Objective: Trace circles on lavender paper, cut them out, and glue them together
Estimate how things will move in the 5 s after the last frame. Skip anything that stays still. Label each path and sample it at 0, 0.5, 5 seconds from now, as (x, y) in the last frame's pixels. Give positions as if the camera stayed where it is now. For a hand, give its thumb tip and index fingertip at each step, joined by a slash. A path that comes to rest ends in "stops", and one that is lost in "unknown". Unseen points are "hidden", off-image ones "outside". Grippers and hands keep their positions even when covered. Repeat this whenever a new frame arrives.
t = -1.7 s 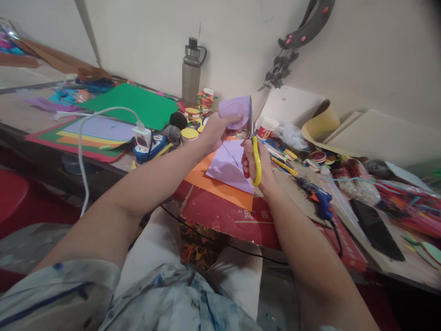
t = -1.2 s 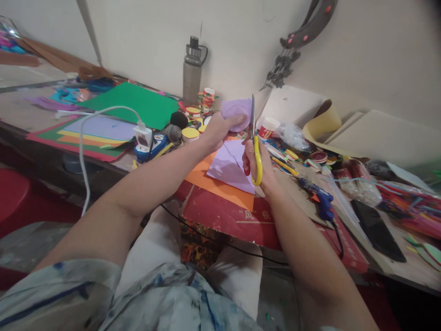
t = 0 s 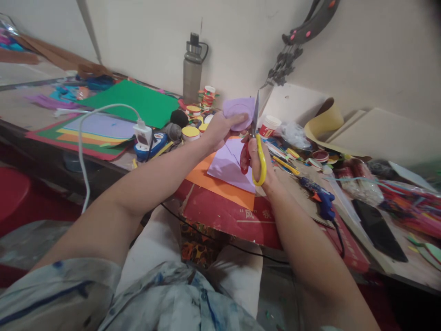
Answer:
small folded lavender paper: (238, 112) (238, 113) (228, 117)
scissors with yellow and red handles: (254, 143) (254, 143) (248, 160)
left hand: (249, 115)/(245, 114) (251, 114)/(245, 113) (237, 121)/(233, 118)

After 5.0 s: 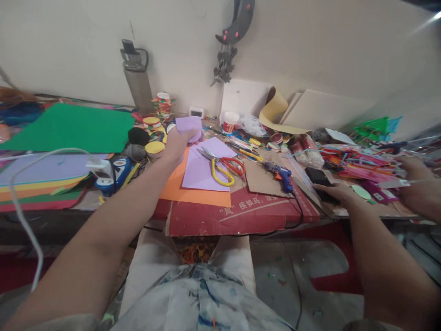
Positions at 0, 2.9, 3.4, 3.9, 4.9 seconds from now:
small folded lavender paper: (189, 128) (186, 126) (186, 127) (188, 121) (183, 118)
scissors with yellow and red handles: (218, 164) (218, 164) (218, 164) (218, 164) (210, 135)
left hand: (197, 130)/(193, 127) (195, 128)/(189, 122) (195, 128)/(191, 124) (195, 127)/(190, 126) (190, 125)/(185, 121)

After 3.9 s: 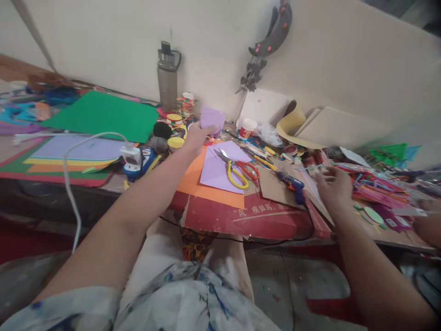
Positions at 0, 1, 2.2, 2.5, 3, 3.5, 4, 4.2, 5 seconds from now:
small folded lavender paper: (212, 120) (207, 117) (206, 114) (213, 117) (212, 116) (216, 120) stops
scissors with yellow and red handles: (234, 166) (233, 136) (226, 148) (230, 146) stops
left hand: (218, 128)/(213, 125) (213, 124)/(209, 120) (214, 119)/(207, 115) (224, 123)/(216, 119) (223, 120)/(214, 116) (227, 125)/(220, 120) (227, 125)/(219, 121) (227, 125)/(219, 121) (225, 119)/(218, 119)
right hand: (303, 171)/(306, 167) (225, 151)/(226, 136) (218, 144)/(219, 152) (221, 142)/(222, 148) (222, 143)/(222, 148) (225, 140)/(225, 150) (225, 140)/(225, 147) stops

